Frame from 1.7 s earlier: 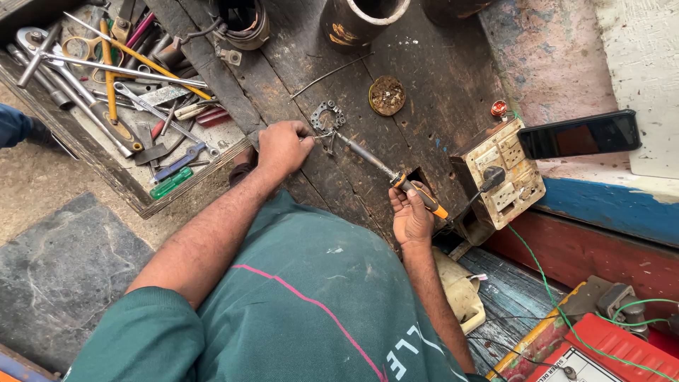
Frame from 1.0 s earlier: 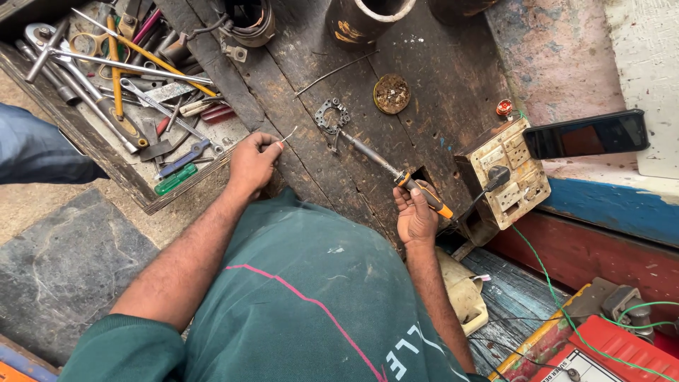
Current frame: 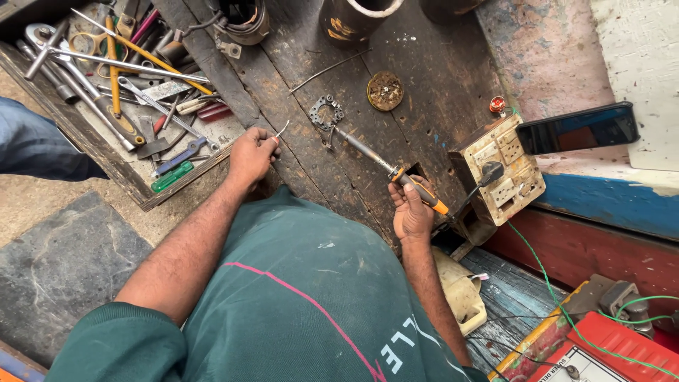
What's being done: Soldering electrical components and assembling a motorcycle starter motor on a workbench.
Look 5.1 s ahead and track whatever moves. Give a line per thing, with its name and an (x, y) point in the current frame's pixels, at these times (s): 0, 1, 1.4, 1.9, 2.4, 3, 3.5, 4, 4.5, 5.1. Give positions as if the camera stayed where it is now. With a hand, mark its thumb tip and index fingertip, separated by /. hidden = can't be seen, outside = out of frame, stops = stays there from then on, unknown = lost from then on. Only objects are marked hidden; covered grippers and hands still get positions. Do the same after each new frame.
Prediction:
bent piece of solder wire: (282, 129) (285, 130) (284, 131) (285, 131) (298, 140) (326, 133) (327, 131) (327, 130) hidden hidden
left hand: (276, 140)/(275, 141) (277, 140)/(277, 141) (278, 141)/(277, 142) (278, 141)/(278, 143) (287, 146)/(283, 145) (317, 137)/(312, 135) (317, 134)/(312, 132) stops

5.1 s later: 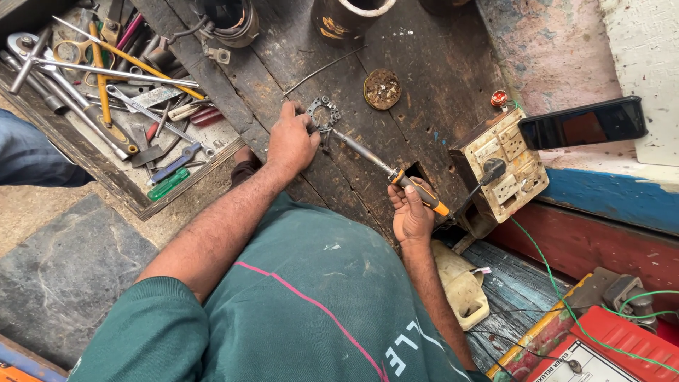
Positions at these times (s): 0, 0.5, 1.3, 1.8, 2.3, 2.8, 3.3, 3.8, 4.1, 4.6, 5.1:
bent piece of solder wire: hidden hidden hidden (318, 143) (318, 143) (317, 145) (317, 148) (317, 149) (319, 158) (320, 167) (319, 167)
left hand: (316, 135)/(310, 131) (317, 136)/(309, 130) (311, 141)/(306, 138) (308, 147)/(302, 142) (308, 147)/(302, 139) (307, 151)/(300, 143) (305, 152)/(299, 146) (305, 155)/(299, 147) (306, 159)/(302, 154) (307, 168)/(306, 162) (308, 168)/(307, 160)

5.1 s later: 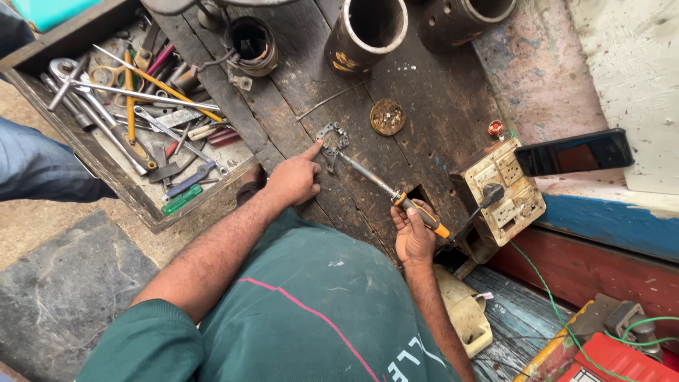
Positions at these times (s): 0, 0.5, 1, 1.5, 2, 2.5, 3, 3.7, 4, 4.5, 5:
bent piece of solder wire: (324, 186) (323, 186) (322, 186) (308, 126) (295, 126) stops
left hand: (313, 187)/(312, 180) (312, 190)/(311, 181) (314, 188)/(310, 181) (304, 131)/(302, 128) (340, 190)/(321, 153) (324, 169)/(321, 156) (329, 166)/(323, 138) (328, 160)/(323, 133) (328, 161)/(322, 129) stops

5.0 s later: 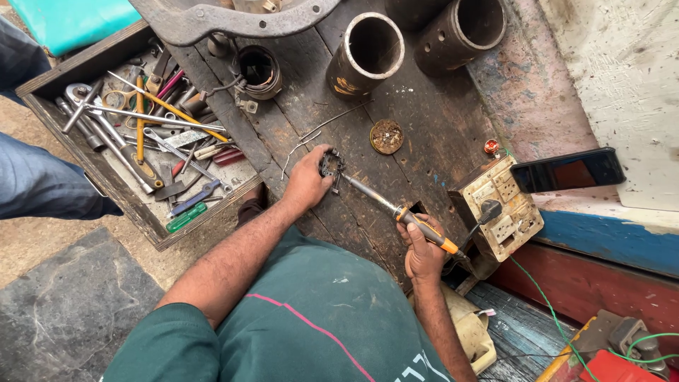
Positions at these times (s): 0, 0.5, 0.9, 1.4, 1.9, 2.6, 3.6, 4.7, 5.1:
left hand: (331, 178)/(328, 147) (328, 181)/(323, 149) (331, 183)/(323, 151) (329, 182)/(324, 149) (323, 175)/(329, 146) (321, 164)/(325, 149) (324, 170)/(322, 156) (325, 180)/(326, 141) (326, 181)/(326, 142)

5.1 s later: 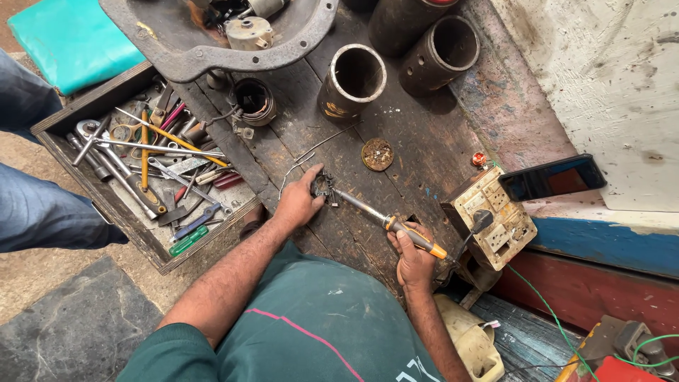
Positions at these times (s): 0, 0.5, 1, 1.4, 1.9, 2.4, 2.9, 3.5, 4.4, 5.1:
round metal brush holder plate: (323, 186) (323, 182) (337, 177) (335, 177) (336, 179) (332, 176) (330, 175) (330, 173) stops
left hand: (321, 199)/(319, 162) (318, 193)/(319, 158) (322, 177)/(324, 168) (321, 181)/(321, 175) (323, 183)/(322, 179) (319, 178)/(316, 173) (319, 177)/(315, 173) (316, 174)/(317, 162) (319, 194)/(315, 168) (322, 192)/(316, 170)

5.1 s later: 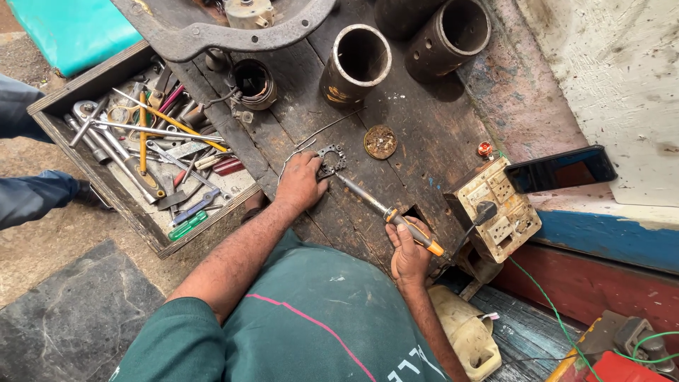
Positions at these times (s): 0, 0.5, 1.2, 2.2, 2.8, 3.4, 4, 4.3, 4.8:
left hand: (325, 183)/(319, 160) (320, 175)/(317, 168) (321, 173)/(319, 167) (321, 172)/(320, 167) (321, 173)/(320, 168) (320, 176)/(316, 158) (316, 193)/(316, 160) (320, 196)/(316, 160) (322, 194)/(317, 158)

